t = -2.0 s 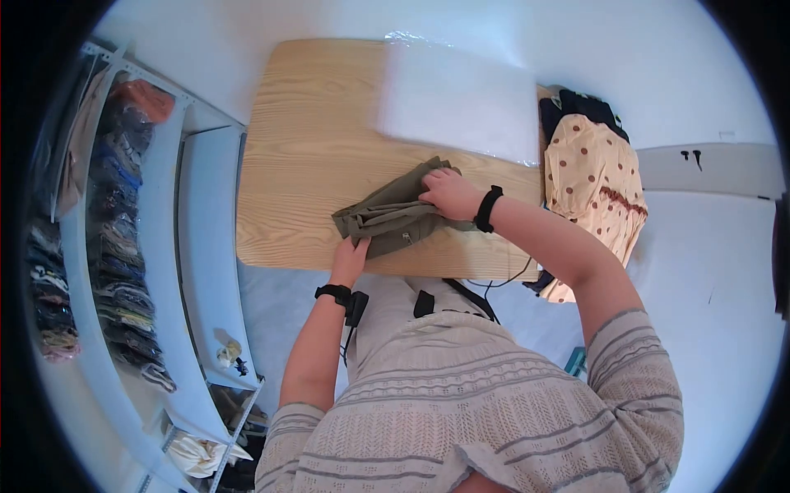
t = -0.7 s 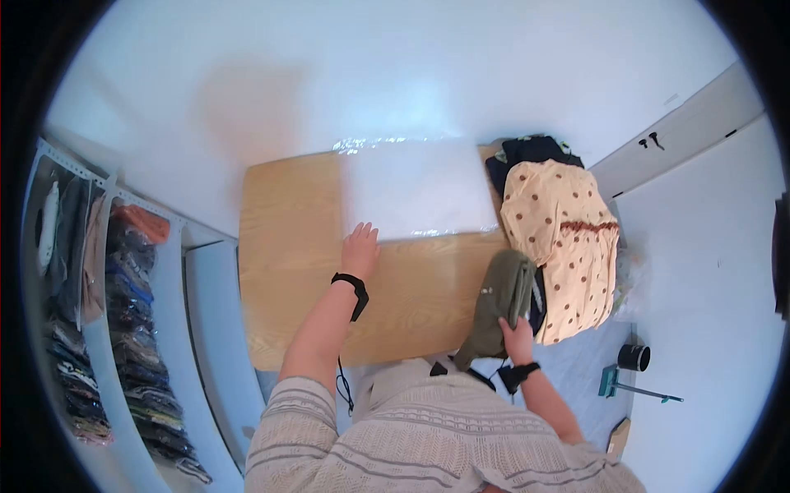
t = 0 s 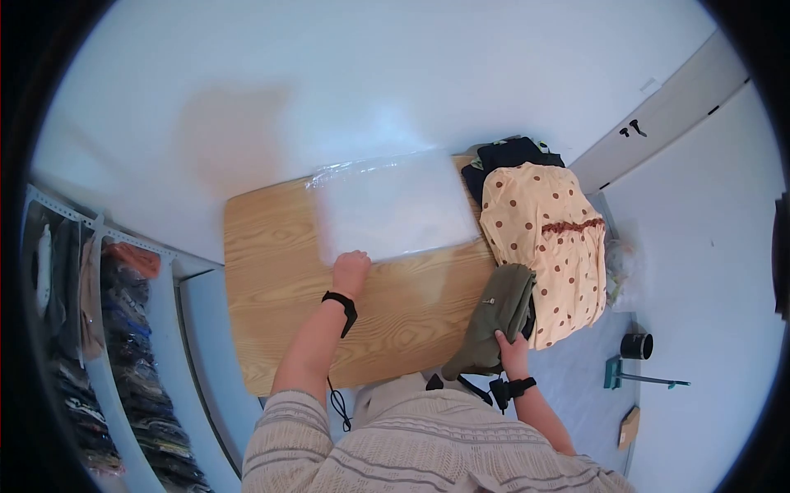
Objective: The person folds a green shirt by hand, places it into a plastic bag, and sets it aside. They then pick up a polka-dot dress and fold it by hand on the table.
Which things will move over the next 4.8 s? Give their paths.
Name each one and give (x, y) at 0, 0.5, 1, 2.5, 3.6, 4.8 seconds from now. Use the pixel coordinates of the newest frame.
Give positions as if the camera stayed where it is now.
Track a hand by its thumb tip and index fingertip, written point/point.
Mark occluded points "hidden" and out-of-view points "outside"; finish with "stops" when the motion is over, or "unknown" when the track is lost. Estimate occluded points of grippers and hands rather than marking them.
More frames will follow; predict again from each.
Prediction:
olive green shirt: (496, 318) (475, 298) (446, 285) (365, 319) (335, 338) (310, 304)
clear plastic bag: (395, 210) (324, 319) (276, 322) (284, 306) (271, 312) (296, 306)
left hand: (365, 265)/(364, 267) (313, 371)/(311, 370) (316, 355)/(314, 358) (321, 376)/(309, 360) (301, 365)/(290, 339) (345, 388)/(356, 376)
right hand: (498, 333)/(504, 329) (481, 308)/(485, 302) (452, 295)/(454, 289) (389, 335)/(394, 325) (359, 346)/(360, 341) (318, 331)/(329, 326)

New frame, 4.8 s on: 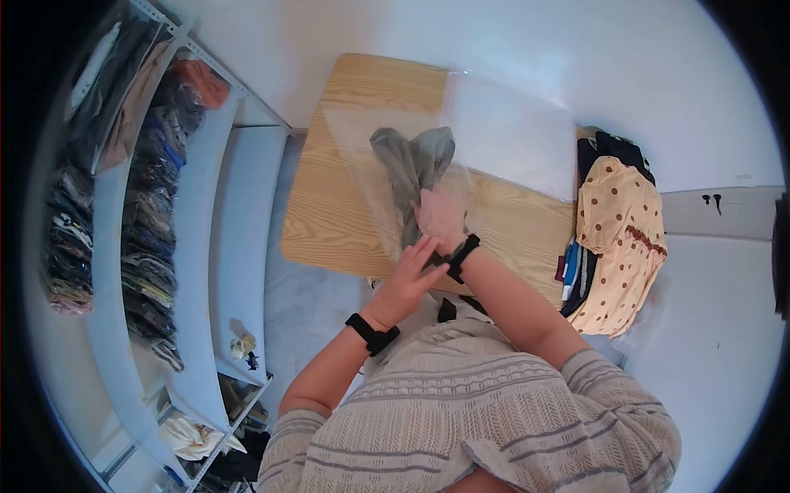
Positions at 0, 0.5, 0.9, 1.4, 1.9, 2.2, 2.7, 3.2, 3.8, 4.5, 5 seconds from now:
olive green shirt: (413, 179) (398, 197) (397, 202) (400, 201) (387, 184) (382, 180) (383, 183) stops
clear plastic bag: (401, 173) (393, 194) (394, 199) (398, 205) (389, 195) (384, 194) (385, 195) (389, 203) (390, 199) (387, 190) (385, 186)
left hand: (426, 279)/(448, 269) (386, 277)/(402, 263) (390, 280)/(405, 261) (414, 311)/(429, 295) (409, 309)/(426, 288) (410, 311)/(424, 294) (343, 263)/(333, 261) (337, 262)/(343, 269) (343, 268)/(344, 260) (337, 245)/(340, 252) (332, 243)/(336, 252)
right hand: (412, 210)/(424, 209) (371, 252)/(366, 226) (413, 223)/(429, 197) (433, 280)/(414, 264) (409, 264)/(393, 245) (401, 261)/(387, 240) (459, 225)/(469, 213) (458, 239)/(459, 228) (460, 246)/(455, 240) (455, 219)/(459, 230) (398, 247)/(395, 227)

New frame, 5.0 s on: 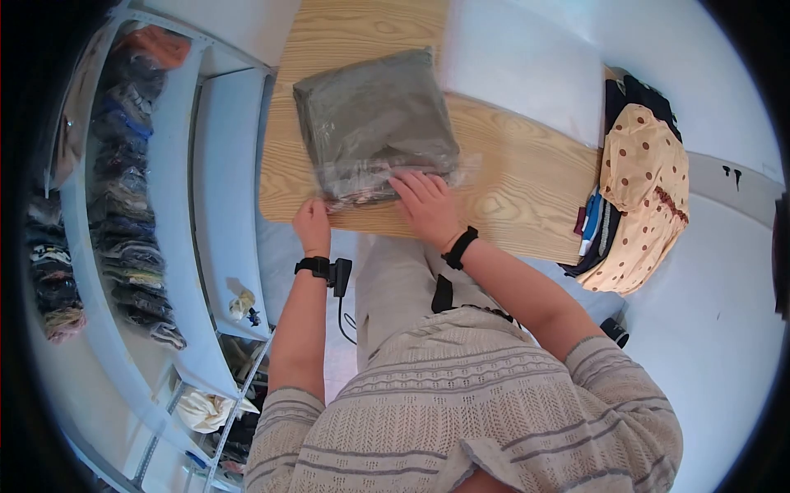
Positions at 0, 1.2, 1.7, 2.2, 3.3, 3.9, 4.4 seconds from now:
olive green shirt: (377, 127) (368, 119) (364, 115) (360, 109) (351, 100) (353, 104) (358, 104)
clear plastic bag: (377, 127) (368, 119) (364, 115) (360, 109) (351, 100) (353, 104) (358, 104)
left hand: (317, 199)/(322, 208) (370, 166)/(362, 130) (370, 156)/(361, 125) (366, 139)/(351, 100) (360, 130)/(342, 89) (360, 128)/(342, 88) (353, 189)/(350, 155)
right hand: (398, 202)/(392, 179) (393, 154)/(382, 133) (389, 149)/(382, 124) (380, 140)/(369, 107) (374, 131)/(363, 91) (397, 127)/(390, 95) (423, 164)/(398, 149)

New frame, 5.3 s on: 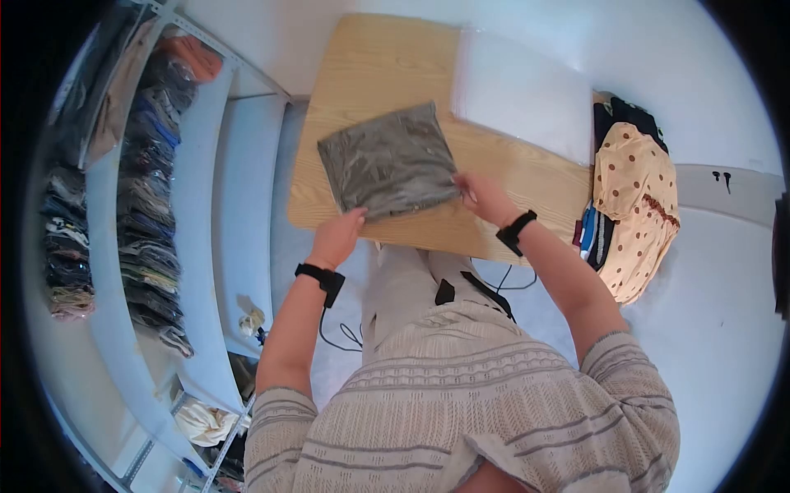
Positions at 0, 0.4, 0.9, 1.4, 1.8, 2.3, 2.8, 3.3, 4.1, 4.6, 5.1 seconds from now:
olive green shirt: (389, 160) (389, 178) (391, 179) (390, 166) (389, 160) (390, 120) (388, 70) (398, 65) stops
clear plastic bag: (389, 160) (389, 178) (391, 179) (391, 163) (389, 160) (390, 120) (388, 70) (398, 65) stops
peach polka-dot dress: (634, 207) (634, 207) (634, 207) (634, 207) (634, 207) (634, 207) (634, 207) (634, 207) (638, 217) (711, 268) (605, 263)
left hand: (360, 220)/(363, 211) (354, 231)/(354, 227) (310, 151)/(322, 159) (307, 193)/(296, 183) (351, 206)/(339, 187) (342, 150)/(328, 136) (304, 217)/(291, 204) (346, 208)/(347, 202) (393, 207)/(394, 214) (546, 169)/(539, 166) (512, 204)/(510, 196)
right hand: (464, 197)/(456, 180) (458, 222)/(457, 206) (463, 118)/(465, 124) (475, 176)/(485, 179) (432, 195)/(431, 203) (415, 165)/(412, 171) (394, 110)/(390, 115) (492, 163)/(487, 162) (602, 198)/(603, 193) (659, 219)/(651, 211) (627, 235)/(622, 223)

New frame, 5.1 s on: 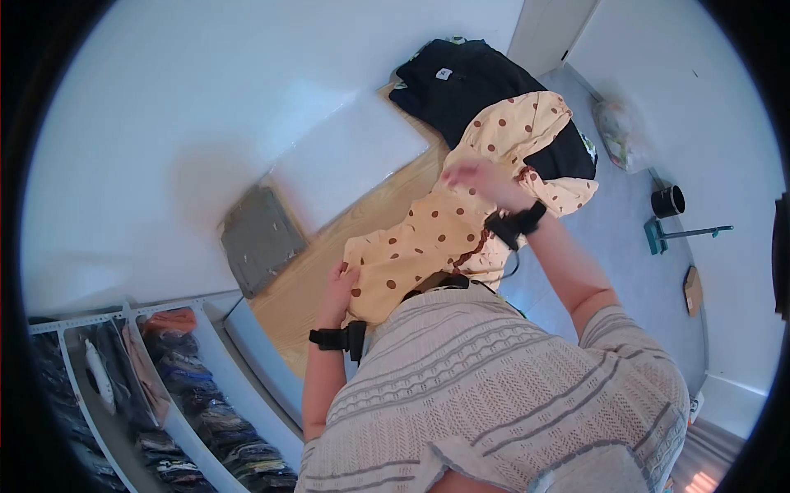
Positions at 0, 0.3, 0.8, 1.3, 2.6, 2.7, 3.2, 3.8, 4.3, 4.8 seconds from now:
olive green shirt: (262, 238) (262, 238) (262, 238) (262, 238) (262, 238) (262, 238) (262, 238) (262, 238) (252, 263) (248, 260)
clear plastic bag: (262, 238) (262, 238) (262, 238) (262, 238) (262, 238) (262, 238) (262, 238) (262, 238) (252, 263) (248, 260)
peach polka-dot dress: (463, 222) (443, 230) (412, 265) (338, 279) (253, 349) (265, 303) (388, 190) (398, 222) (383, 223) (383, 223)
left hand: (356, 268)/(358, 261) (341, 311)/(350, 298) (297, 356)/(299, 340) (191, 395)/(182, 386) (78, 336)/(87, 334) (83, 281)/(90, 275) (273, 65)/(279, 58) (267, 277)/(264, 268) (264, 300)/(273, 298) (255, 289)/(257, 290)
right hand: (454, 180)/(443, 177) (458, 162)/(443, 149) (465, 200)/(464, 197) (448, 157)/(450, 152) (386, 343)/(359, 337) (404, 283)/(383, 275) (503, 182)/(493, 180) (486, 200)/(490, 190) (395, 254)/(393, 242) (399, 270)/(398, 260)

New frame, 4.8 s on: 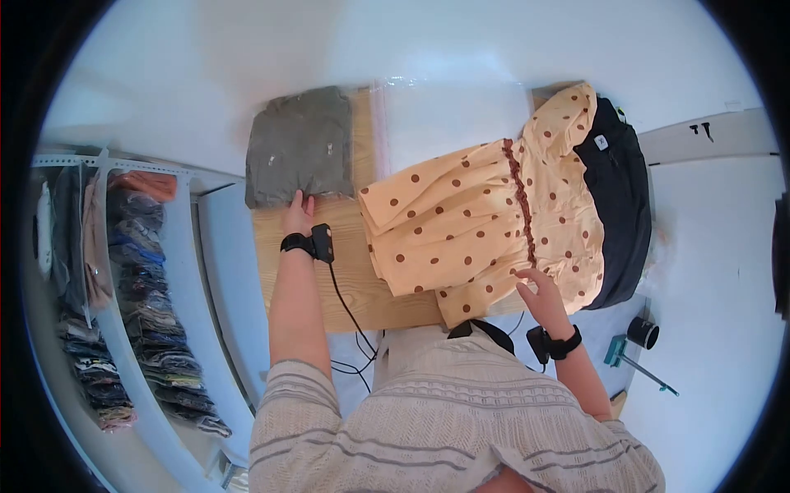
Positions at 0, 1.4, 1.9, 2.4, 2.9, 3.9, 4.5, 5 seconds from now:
peach polka-dot dress: (494, 216) (487, 214) (493, 212) (488, 218) (485, 223) (478, 227) (464, 230) (458, 244)
left hand: (298, 190)/(297, 191) (382, 271)/(383, 274) (393, 245)/(402, 235) (357, 280)/(362, 277) (426, 331)/(431, 316) (426, 362)/(425, 355) (424, 371)/(425, 368) (425, 385)/(419, 378)
right hand: (520, 287)/(520, 276) (493, 301)/(492, 304) (513, 277)/(495, 275) (490, 316)/(480, 308) (494, 305)/(472, 312) (579, 258)/(580, 255) (462, 250)/(454, 240) (476, 278)/(466, 272)

